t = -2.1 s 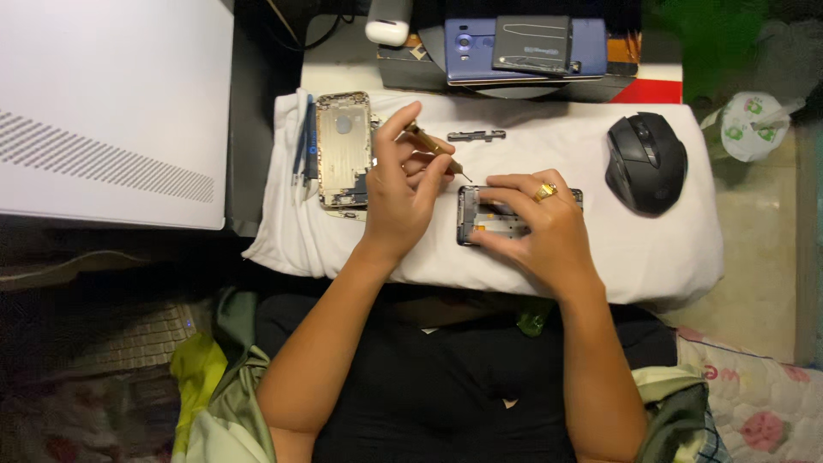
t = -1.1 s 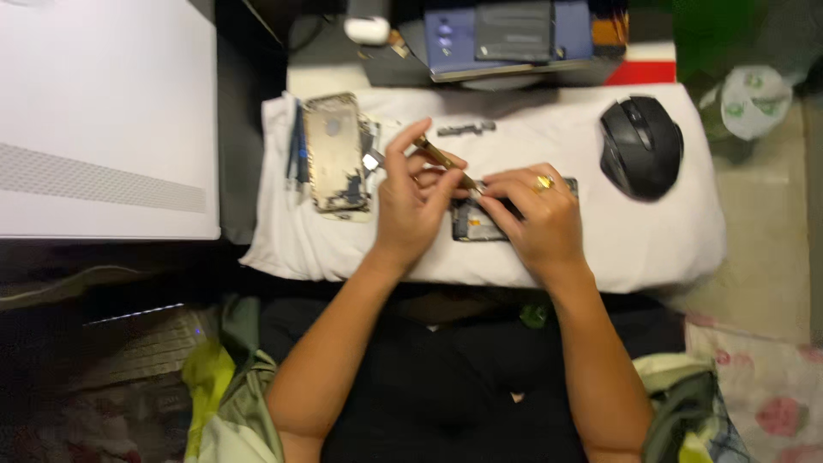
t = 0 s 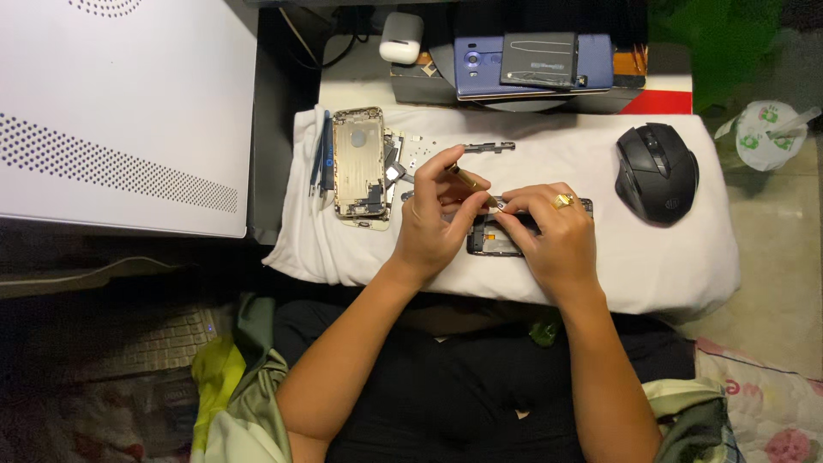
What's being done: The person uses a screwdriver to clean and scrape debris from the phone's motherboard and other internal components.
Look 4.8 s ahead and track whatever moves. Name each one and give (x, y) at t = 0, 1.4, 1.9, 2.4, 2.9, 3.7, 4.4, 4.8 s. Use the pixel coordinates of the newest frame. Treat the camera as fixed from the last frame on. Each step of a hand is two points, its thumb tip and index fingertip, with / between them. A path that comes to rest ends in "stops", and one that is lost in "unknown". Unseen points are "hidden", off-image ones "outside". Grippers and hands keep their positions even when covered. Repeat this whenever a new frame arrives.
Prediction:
left hand: (479, 193)/(456, 150) (486, 198)/(479, 156) (489, 203)/(489, 168) (495, 204)/(501, 173) (490, 201)/(490, 168) (494, 204)/(501, 184) (496, 203)/(510, 174) (497, 204)/(512, 175)
right hand: (496, 208)/(508, 214) (485, 230)/(488, 206) (485, 230)/(486, 206) (485, 231)/(488, 209) (483, 230)/(487, 211) (484, 231)/(491, 213) stops

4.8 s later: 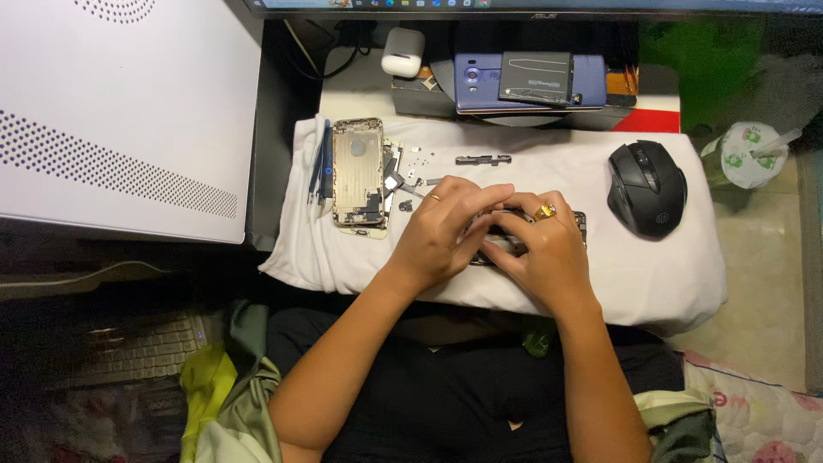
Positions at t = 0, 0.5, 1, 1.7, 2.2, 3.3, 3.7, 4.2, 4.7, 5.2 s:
gold precision screwdriver: hidden hidden hidden hidden hidden hidden hidden (485, 230) (404, 446) outside
opened black phone with exposed internals: (525, 238) (524, 238) (525, 238) (525, 238) (525, 238) (523, 237) (524, 238) (553, 222) (606, 237) (540, 250)
left hand: (494, 215)/(510, 187) (496, 215)/(507, 188) (494, 213)/(509, 186) (495, 214)/(513, 185) (498, 217)/(511, 184) (493, 213)/(505, 184) (495, 215)/(508, 186) (494, 239)/(483, 203) (424, 451)/(358, 365) outside/(548, 387)
right hand: (481, 241)/(490, 225) (480, 240)/(492, 228) (480, 240)/(491, 225) (480, 240)/(494, 226) (479, 239)/(493, 223) (480, 241)/(489, 224) (479, 239)/(490, 223) (509, 217)/(513, 204) (570, 225)/(573, 217) (512, 242)/(504, 233)

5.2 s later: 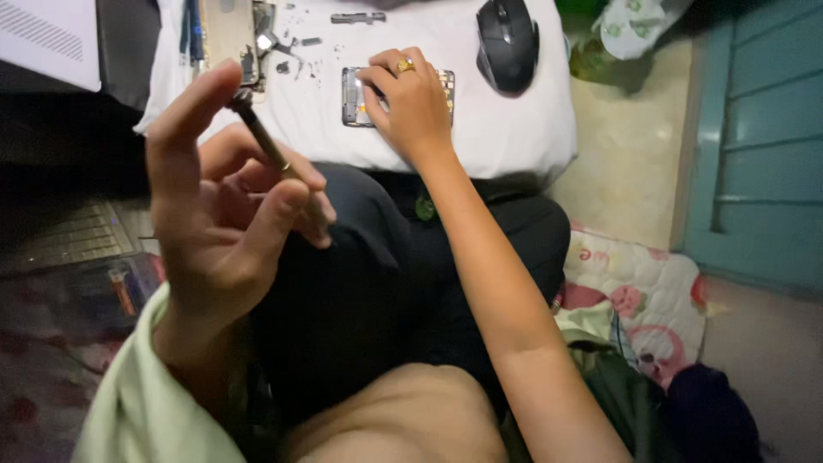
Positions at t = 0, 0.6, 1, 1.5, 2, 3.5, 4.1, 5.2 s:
gold precision screwdriver: (275, 156) outside outside outside outside (316, 17) (322, 20) hidden
opened black phone with exposed internals: (397, 98) (388, 86) (385, 87) (384, 86) (384, 87) (379, 86) (382, 87) (388, 83)
left hand: (299, 184)/(215, 74) outside outside (302, 5)/outside (300, 2)/outside (326, 21)/outside (336, 29)/outside (335, 45)/(323, 11)
right hand: (370, 89)/(361, 79) (365, 77)/(352, 69) (361, 74)/(351, 67) (357, 86)/(356, 60) (359, 71)/(358, 50) (353, 67)/(360, 72) (355, 67)/(362, 75) (348, 108)/(352, 72)

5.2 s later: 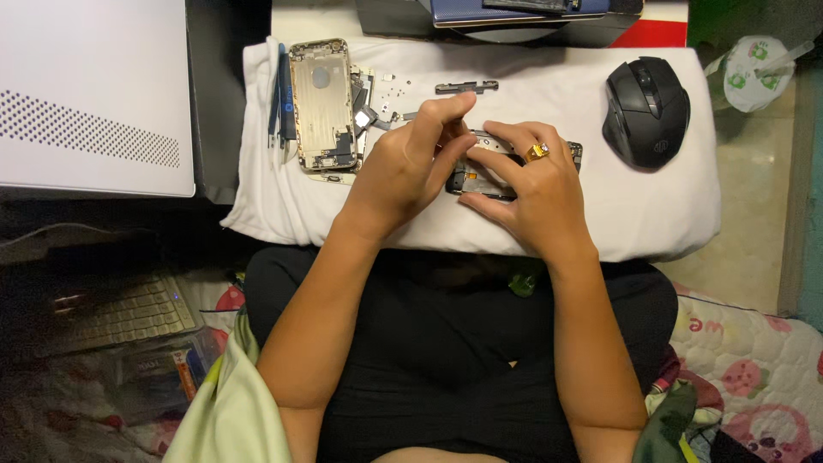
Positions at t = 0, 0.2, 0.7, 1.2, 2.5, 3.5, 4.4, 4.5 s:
left hand: (472, 136)/(468, 104) (474, 139)/(471, 110) (481, 155)/(489, 135) (487, 152)/(496, 143) (491, 156)/(506, 142) (493, 158)/(506, 142) (496, 156)/(518, 135) (498, 157)/(517, 135)
right hand: (462, 191)/(472, 154) (462, 191)/(469, 155) (464, 195)/(481, 162) (463, 195)/(479, 165) (461, 193)/(480, 165) (459, 194)/(480, 167) (463, 194)/(487, 172) (463, 194)/(487, 171)

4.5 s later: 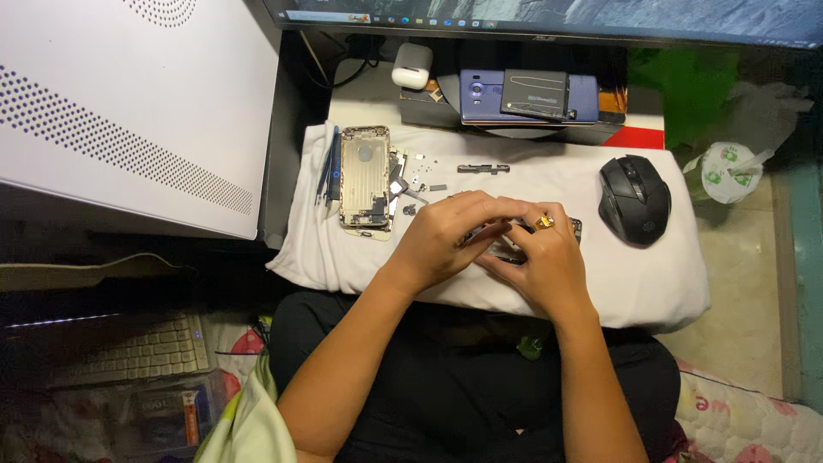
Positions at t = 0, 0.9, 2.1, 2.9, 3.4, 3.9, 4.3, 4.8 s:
gold precision screwdriver: (486, 228) (485, 227) hidden hidden (444, 182) (440, 168) stops
left hand: (514, 226)/(529, 210) (508, 224)/(526, 208) (508, 234)/(516, 224) (503, 230)/(520, 204) (456, 200)/(454, 150) (446, 176)/(433, 129) stops
right hand: (479, 257)/(501, 239) (480, 257)/(497, 234) (484, 256)/(498, 228) (485, 258)/(504, 233) (476, 260)/(488, 219) (507, 229)/(516, 245) (499, 234)/(506, 240) (498, 234)/(506, 240)

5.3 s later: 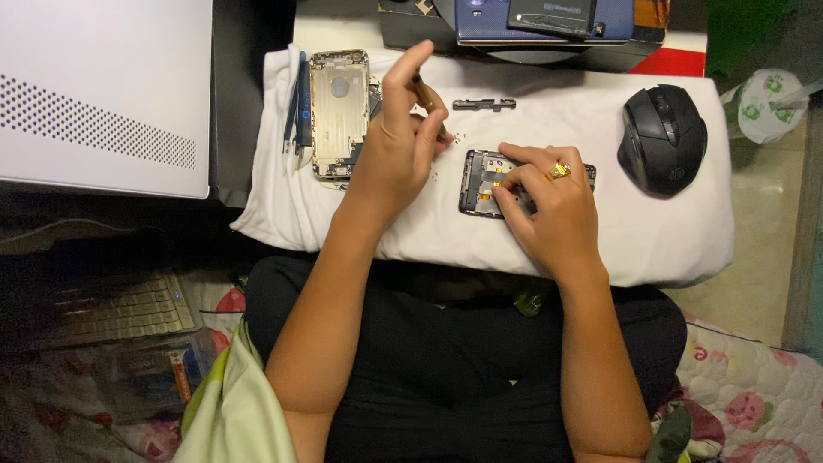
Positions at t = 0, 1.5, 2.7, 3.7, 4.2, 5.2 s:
gold precision screwdriver: (428, 104) (466, 127) (469, 134) hidden hidden hidden
left hand: (438, 114)/(424, 51) (483, 136)/(459, 77) (497, 145)/(475, 91) (484, 147)/(482, 117) (491, 157)/(492, 130) (511, 165)/(517, 159)
right hand: (495, 185)/(507, 190) (489, 167)/(498, 157) (490, 167)/(504, 175) (480, 197)/(494, 162) (481, 198)/(493, 164) (483, 198)/(501, 177)

